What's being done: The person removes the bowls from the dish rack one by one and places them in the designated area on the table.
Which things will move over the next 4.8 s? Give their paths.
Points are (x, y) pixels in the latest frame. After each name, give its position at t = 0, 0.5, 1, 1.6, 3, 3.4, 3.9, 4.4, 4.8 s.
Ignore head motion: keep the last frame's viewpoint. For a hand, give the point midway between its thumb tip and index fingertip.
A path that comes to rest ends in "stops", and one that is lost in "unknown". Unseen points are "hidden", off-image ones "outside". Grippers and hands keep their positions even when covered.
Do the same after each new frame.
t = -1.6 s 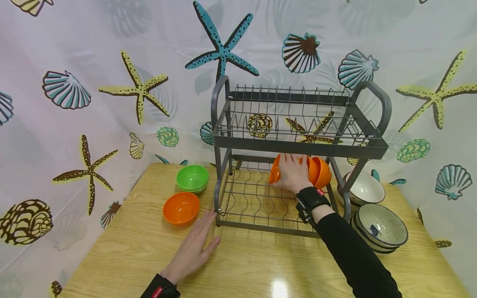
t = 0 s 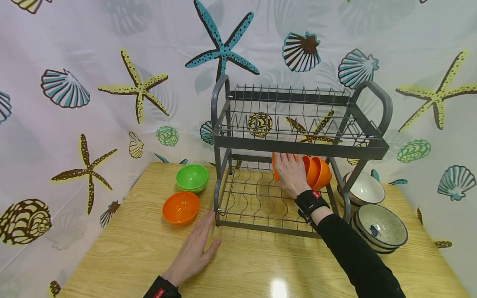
orange plastic bowl: (277, 167) (276, 166) (277, 168) (279, 183) (268, 208) (252, 206) (219, 203) (187, 195) (183, 201)
left hand: (220, 221) (218, 217) (222, 216) (238, 211) (258, 225) (243, 224) (215, 220) (187, 211) (186, 214)
right hand: (275, 165) (277, 163) (278, 167) (281, 180) (281, 206) (283, 204) (279, 209) stops

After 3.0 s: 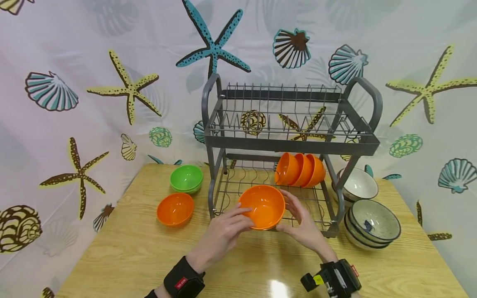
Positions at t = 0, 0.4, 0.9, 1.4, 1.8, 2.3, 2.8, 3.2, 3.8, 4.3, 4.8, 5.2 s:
orange plastic bowl: (262, 207) (246, 205) (213, 203) (181, 196) (177, 202) (176, 204) stops
left hand: (252, 224) (237, 223) (209, 220) (181, 212) (180, 215) (180, 217) (179, 219) (181, 217) (206, 206) (217, 197) (219, 199) (217, 204)

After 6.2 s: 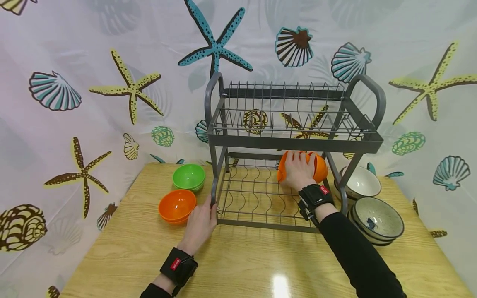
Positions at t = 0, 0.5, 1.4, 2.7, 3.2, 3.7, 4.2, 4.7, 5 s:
orange plastic bowl: (285, 166) (284, 166) (286, 168) (284, 171) (282, 184) (276, 200) (272, 211) (270, 215) (268, 214)
left hand: (219, 203) (219, 202) (219, 203) (220, 193) (242, 202) (257, 215) (264, 223) (264, 229) (261, 230)
right hand: (284, 166) (283, 166) (283, 164) (285, 171) (283, 183) (278, 196) (275, 205) (272, 210) (273, 208)

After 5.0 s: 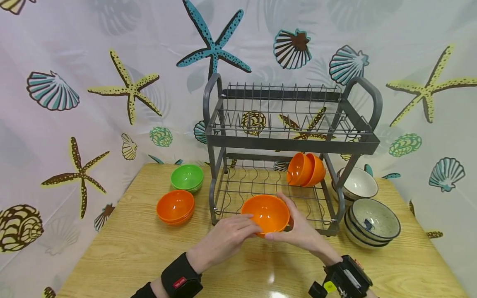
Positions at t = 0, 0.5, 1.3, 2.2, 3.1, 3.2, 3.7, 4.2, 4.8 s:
orange plastic bowl: (265, 215) (256, 213) (212, 195) (179, 193) (177, 200) (177, 201) stops
left hand: (259, 231) (250, 229) (212, 212) (187, 206) (186, 212) (186, 213) (185, 214) (184, 214) (192, 209)
right hand: (271, 209) (276, 209) (284, 207) (284, 209) (284, 209) (284, 209) (283, 210) (283, 209) (286, 205)

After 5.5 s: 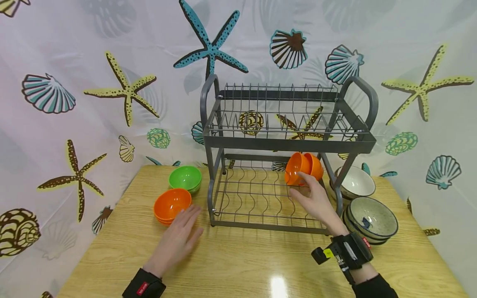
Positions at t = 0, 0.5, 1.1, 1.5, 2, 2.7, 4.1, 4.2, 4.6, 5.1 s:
orange plastic bowl: (297, 168) (297, 168) (293, 168) (292, 168) (291, 168) (293, 167) (282, 168) (281, 169) (279, 179) (275, 199)
left hand: (205, 216) (208, 219) (213, 224) (213, 227) (216, 232) (219, 235) (227, 232) (228, 229) (236, 223) (250, 216)
right hand: (292, 180) (292, 169) (290, 166) (289, 166) (288, 167) (285, 168) (279, 167) (279, 168) (280, 174) (278, 191)

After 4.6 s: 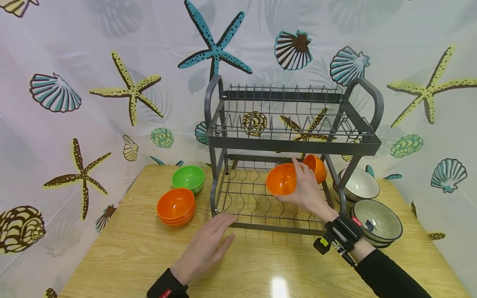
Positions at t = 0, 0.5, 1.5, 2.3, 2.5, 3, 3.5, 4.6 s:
orange plastic bowl: (282, 180) (278, 200) (272, 218) (240, 208) (225, 204) (193, 199) (174, 196) (175, 202)
left hand: (238, 223) (253, 217) (262, 231) (233, 224) (221, 222) (195, 215) (181, 211) (178, 217)
right hand: (283, 175) (281, 192) (274, 207) (279, 207) (280, 208) (279, 211) stops

